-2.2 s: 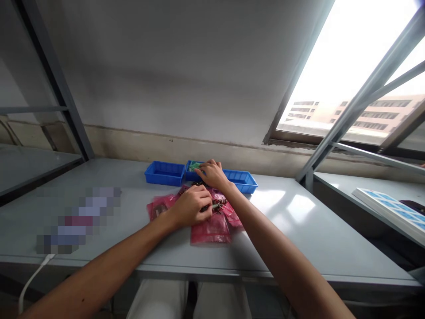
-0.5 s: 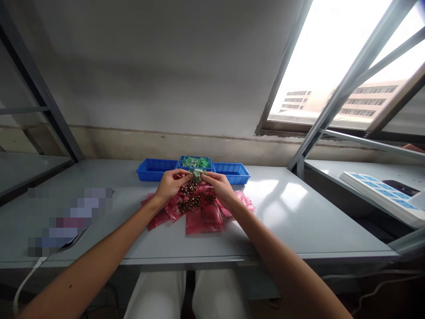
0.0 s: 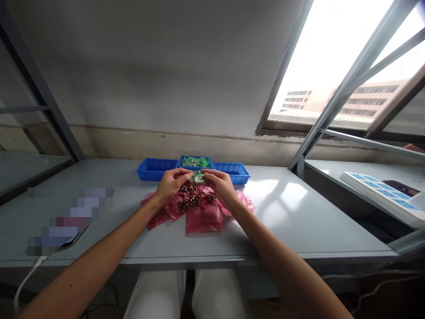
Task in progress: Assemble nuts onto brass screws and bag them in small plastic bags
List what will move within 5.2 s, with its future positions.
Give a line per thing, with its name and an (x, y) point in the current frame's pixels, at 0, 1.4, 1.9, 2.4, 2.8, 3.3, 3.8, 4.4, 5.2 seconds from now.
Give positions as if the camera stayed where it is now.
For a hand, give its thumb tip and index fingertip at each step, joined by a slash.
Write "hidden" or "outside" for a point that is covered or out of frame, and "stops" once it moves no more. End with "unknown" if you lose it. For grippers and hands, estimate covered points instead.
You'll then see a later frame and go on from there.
small green packet: (197, 178) (198, 164) hidden hidden hidden hidden hidden hidden hidden
pink plastic bag of parts: (226, 208) (226, 208) (226, 208) (226, 208) hidden hidden hidden (232, 200) (235, 205)
left hand: (193, 174)/(193, 174) (185, 179)/(189, 181) (184, 181)/(188, 182) (196, 210)/(199, 185) (194, 205)/(198, 190) (199, 200)/(200, 194) (194, 192)/(198, 189) (201, 204)/(206, 192) (212, 212)/(220, 202)
right hand: (205, 174)/(201, 172) (202, 166)/(196, 167) (205, 165)/(199, 166) (209, 185)/(206, 181) (208, 204)/(209, 188) (212, 199)/(208, 197) (205, 191)/(197, 191) (230, 199)/(221, 192) (247, 198)/(245, 200)

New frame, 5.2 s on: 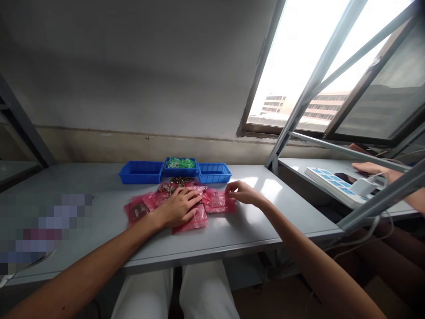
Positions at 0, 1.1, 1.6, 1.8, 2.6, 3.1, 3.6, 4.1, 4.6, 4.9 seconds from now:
pink plastic bag of parts: (218, 201) (178, 170) (172, 174) (173, 174) (170, 173) (208, 167) (204, 174) stops
pink plastic bag of parts: hidden hidden hidden hidden (196, 192) (196, 192) (196, 192) (199, 192) (201, 190) (197, 181)
left hand: (197, 210)/(204, 200) (177, 174)/(175, 174) (173, 175)/(172, 174) (170, 174)/(171, 173) (173, 174)/(171, 172) (176, 181)/(178, 177) (175, 182)/(177, 177) (185, 196)/(185, 182) stops
right hand: (229, 194)/(227, 196) (185, 175)/(185, 173) (188, 177)/(186, 175) (193, 177)/(184, 174) (186, 177)/(182, 168) (215, 166)/(212, 161) (214, 166)/(209, 166) (207, 189)/(202, 187) (209, 184)/(203, 176) (205, 173)/(201, 166)

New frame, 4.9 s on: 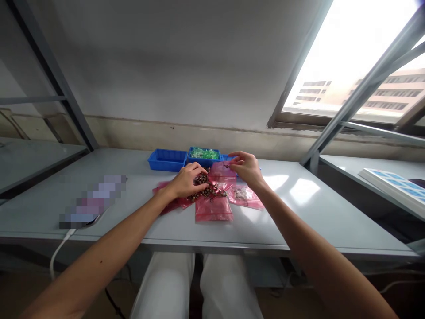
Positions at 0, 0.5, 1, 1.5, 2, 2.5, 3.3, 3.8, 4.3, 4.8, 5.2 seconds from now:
pink plastic bag of parts: (223, 173) (214, 160) (199, 169) (202, 159) (206, 166) (208, 166) (234, 161) (245, 163) stops
pink plastic bag of parts: (245, 197) (245, 197) (245, 197) (245, 197) (245, 197) (245, 197) (245, 197) (245, 197) (251, 194) (251, 173) (218, 150)
left hand: (209, 185)/(208, 176) (203, 168)/(201, 167) (199, 165)/(195, 164) (196, 163)/(190, 161) (200, 162)/(196, 163) (203, 164)/(198, 166) (202, 168)/(199, 170) (200, 172)/(198, 174) (202, 180)/(202, 180) (203, 179)/(203, 180) (207, 168)/(207, 172)
right hand: (231, 166)/(227, 158) (222, 154)/(219, 149) (203, 183)/(192, 188) (210, 163)/(215, 151) (213, 167)/(212, 166) (212, 164)/(215, 161) (236, 165)/(238, 161) (235, 159)/(235, 155) (249, 202)/(241, 185) (239, 182)/(238, 175) (211, 158)/(211, 152)

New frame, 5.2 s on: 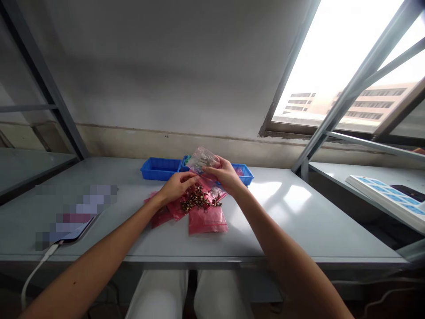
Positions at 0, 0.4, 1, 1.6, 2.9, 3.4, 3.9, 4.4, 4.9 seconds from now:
pink plastic bag of parts: (205, 165) (189, 165) (194, 171) (197, 176) (207, 171) (229, 168) (230, 172) stops
left hand: (200, 177)/(200, 181) (189, 168)/(190, 167) (194, 175)/(193, 168) (191, 170)/(188, 170) (195, 176)/(197, 171) (198, 178)/(196, 178) (197, 180)/(196, 182) (199, 191)/(199, 188) (204, 209)/(209, 195)
right hand: (204, 167)/(205, 161) (196, 172)/(203, 158) (202, 171)/(201, 171) (205, 171)/(205, 172) (208, 170)/(208, 169) (239, 162)/(227, 163) (243, 168)/(233, 173) (218, 190)/(206, 188) (215, 191)/(203, 188)

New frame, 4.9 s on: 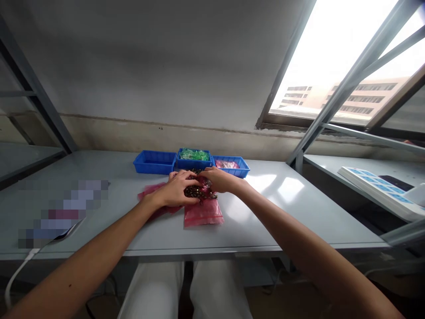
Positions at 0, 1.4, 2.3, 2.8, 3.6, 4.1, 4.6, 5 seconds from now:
pink plastic bag of parts: (207, 186) (207, 184) (208, 163) (203, 157) (208, 164) (198, 166) (199, 168) (199, 169)
left hand: (200, 202)/(205, 187) (199, 201)/(202, 186) (197, 193)/(197, 182) (196, 186)/(200, 185) (197, 174)/(195, 174) (189, 162)/(184, 164) (189, 162)/(185, 168) (188, 162)/(184, 170)
right hand: (211, 184)/(199, 181) (215, 182)/(212, 185) (218, 163)/(214, 161) (204, 161)/(204, 158) (202, 162)/(202, 166) (205, 161)/(203, 161) (203, 166)/(204, 166) (204, 166)/(202, 166)

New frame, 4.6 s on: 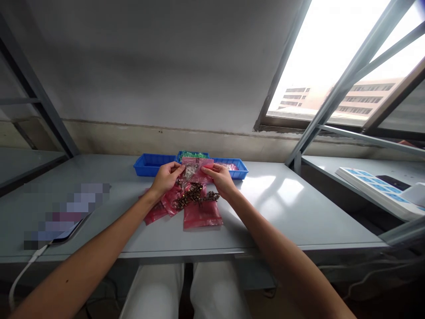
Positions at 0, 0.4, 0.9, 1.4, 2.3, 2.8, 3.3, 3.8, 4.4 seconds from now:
pink plastic bag of parts: (197, 171) (197, 172) (197, 172) (197, 169) (200, 161) (257, 149) (228, 166) stops
left hand: (188, 165)/(184, 170) (187, 165)/(183, 173) (192, 171)/(185, 171) (190, 172)/(183, 169) (190, 168)/(190, 164) (190, 173)/(190, 172) (190, 173)/(190, 174) stops
right hand: (202, 168)/(203, 169) (202, 168)/(201, 169) (203, 167)/(201, 168) (206, 168)/(203, 165) (212, 158)/(207, 160) (255, 147)/(250, 146) (220, 165)/(219, 165) (222, 166)/(222, 167) (217, 169)/(219, 171)

